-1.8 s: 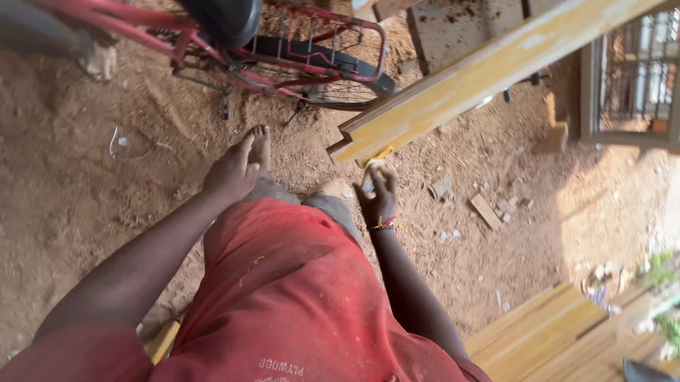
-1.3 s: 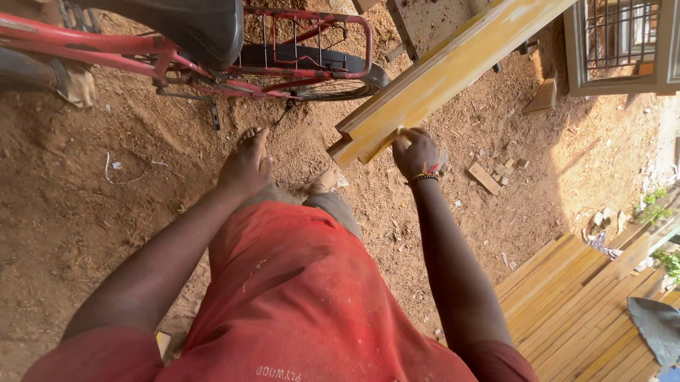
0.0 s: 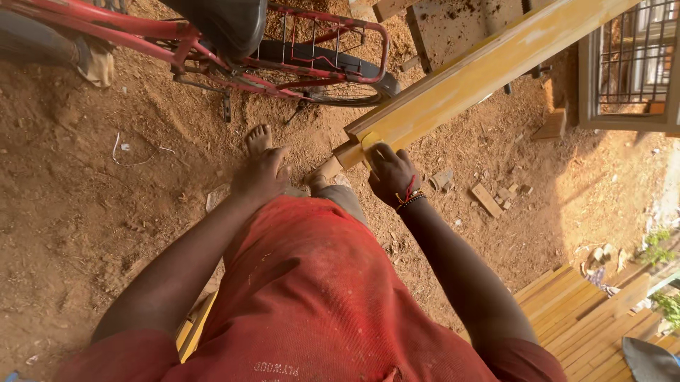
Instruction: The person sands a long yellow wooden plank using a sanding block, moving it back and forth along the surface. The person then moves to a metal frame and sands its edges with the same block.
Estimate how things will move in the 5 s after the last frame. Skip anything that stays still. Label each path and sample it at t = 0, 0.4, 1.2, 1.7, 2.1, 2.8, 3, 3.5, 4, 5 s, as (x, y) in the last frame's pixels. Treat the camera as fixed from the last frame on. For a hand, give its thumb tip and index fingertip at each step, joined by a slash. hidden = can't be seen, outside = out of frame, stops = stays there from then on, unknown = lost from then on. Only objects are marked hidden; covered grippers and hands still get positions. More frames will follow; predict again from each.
small blue scraper with yellow tip: (371, 145) (367, 146) (378, 167) (384, 186) (412, 173) (446, 185) (458, 176) (481, 179) (448, 185) (470, 233)
left hand: (292, 168)/(287, 143) (300, 168)/(303, 146) (325, 158)/(331, 152) (229, 148)/(224, 144) (295, 145)/(288, 143) (324, 172)/(314, 173) (351, 178)/(343, 175) (407, 189)/(400, 185) (397, 168)/(384, 164) (446, 228)/(446, 230)
right hand: (374, 175)/(367, 154) (374, 144)/(370, 140) (379, 176)/(380, 169) (386, 197)/(387, 181) (409, 182)/(412, 165) (460, 187)/(453, 174) (477, 182)/(466, 166) (501, 186)/(495, 166) (464, 193)/(459, 177) (480, 241)/(478, 225)

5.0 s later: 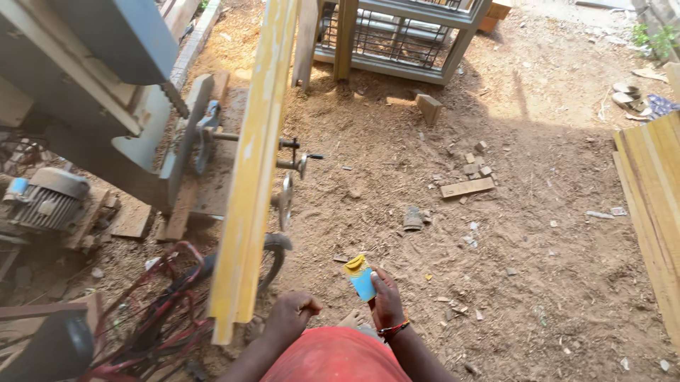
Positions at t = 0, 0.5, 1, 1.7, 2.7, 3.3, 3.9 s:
small blue scraper with yellow tip: (361, 278) (392, 272) (406, 272) (423, 249) (444, 76) outside outside
left hand: (314, 308)/(317, 309) (341, 298)/(340, 294) (370, 281)/(367, 280) (379, 246)/(377, 249) (406, 72)/(401, 79) (370, 29)/(368, 32) outside
right hand: (373, 275)/(363, 265) (405, 267)/(396, 257) (421, 270)/(413, 260) (439, 246)/(426, 239) (458, 71)/(446, 72) outside outside

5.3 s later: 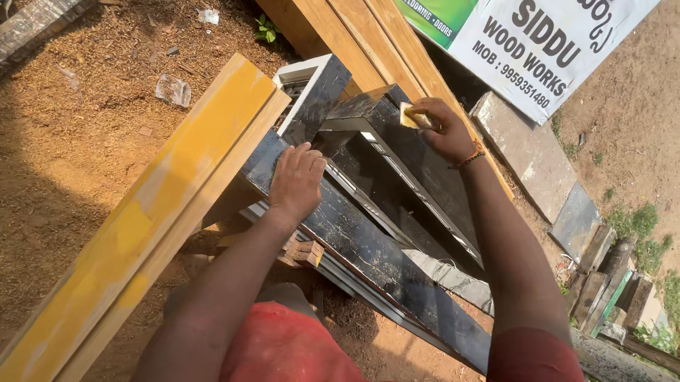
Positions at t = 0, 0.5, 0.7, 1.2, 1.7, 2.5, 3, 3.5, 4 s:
small blue scraper with yellow tip: (414, 117) (398, 102) (397, 102) (398, 98) (424, 69) (409, 120) (393, 105) (398, 100) (403, 114)
right hand: (423, 135)/(411, 116) (419, 104)/(396, 99) (415, 104)/(394, 97) (413, 97)/(399, 95) (432, 77)/(422, 71) (411, 134)/(409, 105) (406, 115)/(390, 103) (412, 106)/(397, 102) (399, 124)/(407, 109)

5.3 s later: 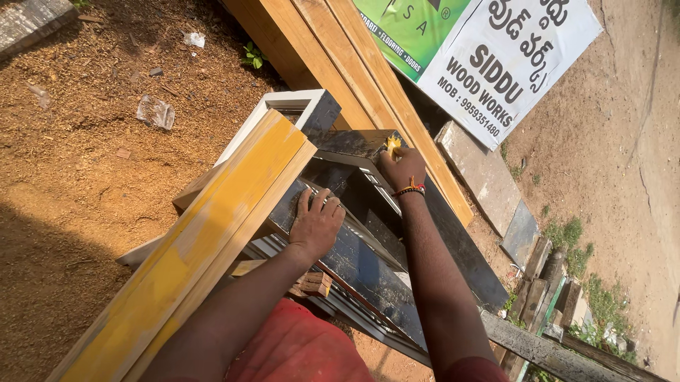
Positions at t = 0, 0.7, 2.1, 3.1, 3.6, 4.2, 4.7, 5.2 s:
small blue scraper with yellow tip: (395, 152) (396, 146) (374, 217) (451, 330) hidden hidden hidden hidden
left hand: (334, 221)/(338, 210) (332, 221)/(338, 208) (329, 224)/(340, 209) outside outside outside outside outside
right hand: (381, 155)/(392, 158) (401, 161)/(395, 153) (377, 213)/(374, 208) outside outside outside outside outside

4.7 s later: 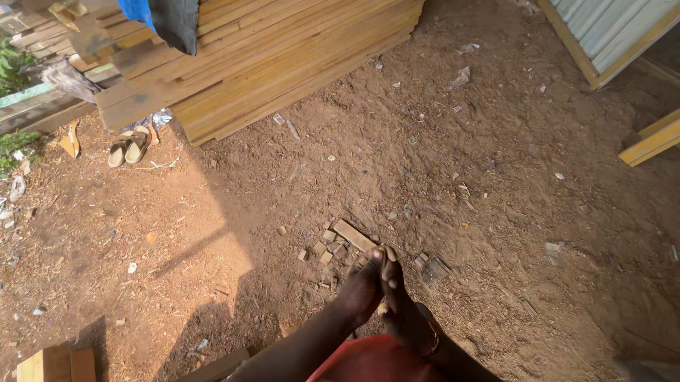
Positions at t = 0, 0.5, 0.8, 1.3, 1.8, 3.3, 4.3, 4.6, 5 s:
left hand: (378, 249)/(391, 265) (443, 151)/(460, 166) (474, 115)/(487, 125) (452, 86)/(455, 94) outside outside outside outside outside
right hand: (382, 303)/(382, 260) (444, 206)/(445, 171) (484, 151)/(466, 138) (481, 72)/(464, 67) outside outside outside outside outside

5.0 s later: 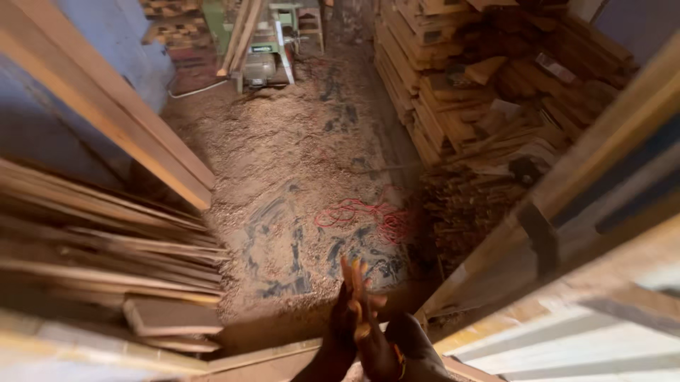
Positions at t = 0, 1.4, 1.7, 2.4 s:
left hand: (353, 292)/(360, 273) (281, 98)/(272, 94) (247, 80)/(231, 75) (254, 83)/(251, 85)
right hand: (364, 326)/(352, 278) (293, 96)/(291, 100) (317, 114)/(326, 116) (288, 76)/(295, 85)

